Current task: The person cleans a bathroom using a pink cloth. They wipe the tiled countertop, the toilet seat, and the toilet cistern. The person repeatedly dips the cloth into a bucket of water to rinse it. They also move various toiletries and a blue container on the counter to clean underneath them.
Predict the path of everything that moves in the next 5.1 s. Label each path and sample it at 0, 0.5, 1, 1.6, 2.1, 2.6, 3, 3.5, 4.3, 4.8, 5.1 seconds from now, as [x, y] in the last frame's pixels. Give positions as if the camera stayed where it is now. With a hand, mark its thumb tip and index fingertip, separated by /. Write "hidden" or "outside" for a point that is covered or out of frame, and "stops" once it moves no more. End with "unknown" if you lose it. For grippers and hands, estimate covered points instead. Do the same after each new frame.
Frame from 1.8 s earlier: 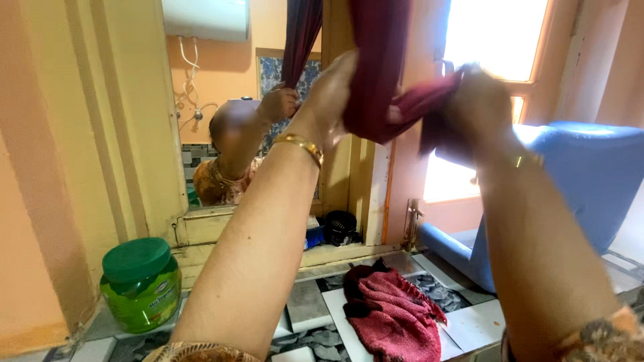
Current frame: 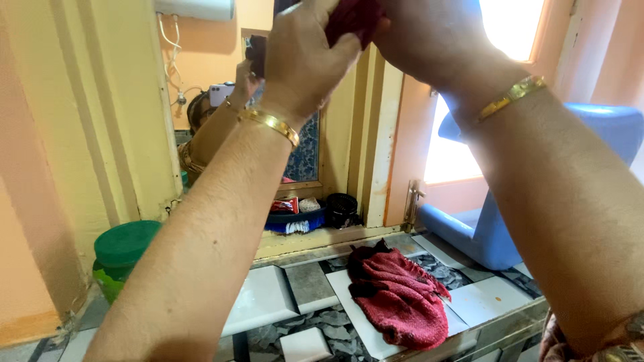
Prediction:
maroon curtain: [357, 20] [360, 16] [372, 24] [382, 18] [374, 53] [403, 91] [359, 104] stops
pink cloth: [399, 297] [399, 297] [399, 297] [399, 297] [399, 297] [399, 297] [399, 297] [475, 313] [483, 285] [531, 240] [540, 236]
blue plastic stool: [533, 191] [533, 191] [533, 191] [533, 191] [533, 191] [533, 191] [533, 191] [533, 191] outside outside [631, 141]
left hand: [356, 32]/[355, 7] [345, 21]/[335, 10] [361, 21]/[368, 13] [374, 21]/[385, 30] [372, 56]/[374, 63] [363, 96]/[355, 85] [372, 172]/[353, 175] [495, 190]/[457, 171] outside/[625, 117] [627, 129]/[616, 107] [608, 131]/[589, 112]

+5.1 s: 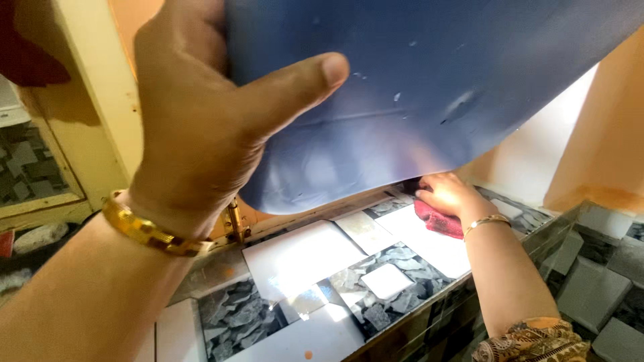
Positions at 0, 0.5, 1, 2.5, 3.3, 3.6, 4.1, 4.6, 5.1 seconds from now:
pink cloth: [439, 214] [486, 214] [304, 295] outside outside outside outside outside outside
blue plastic stool: [423, 85] [384, 109] [396, 138] [363, 204] [384, 208] [423, 237] [421, 280] [398, 261] [379, 320]
left hand: [336, 65]/[313, 19] [327, 100]/[305, 53] [315, 110]/[289, 70] [293, 241]/[203, 163] [325, 288]/[272, 247] [339, 343]/[293, 316] [306, 355]/[299, 330] [257, 275]/[273, 274] outside
right hand: [419, 194]/[424, 183] [462, 191]/[469, 177] [249, 344]/[250, 276] [420, 342]/[450, 326] outside/[397, 361] outside/[419, 347] outside/[420, 355] outside [415, 355]/[425, 321]

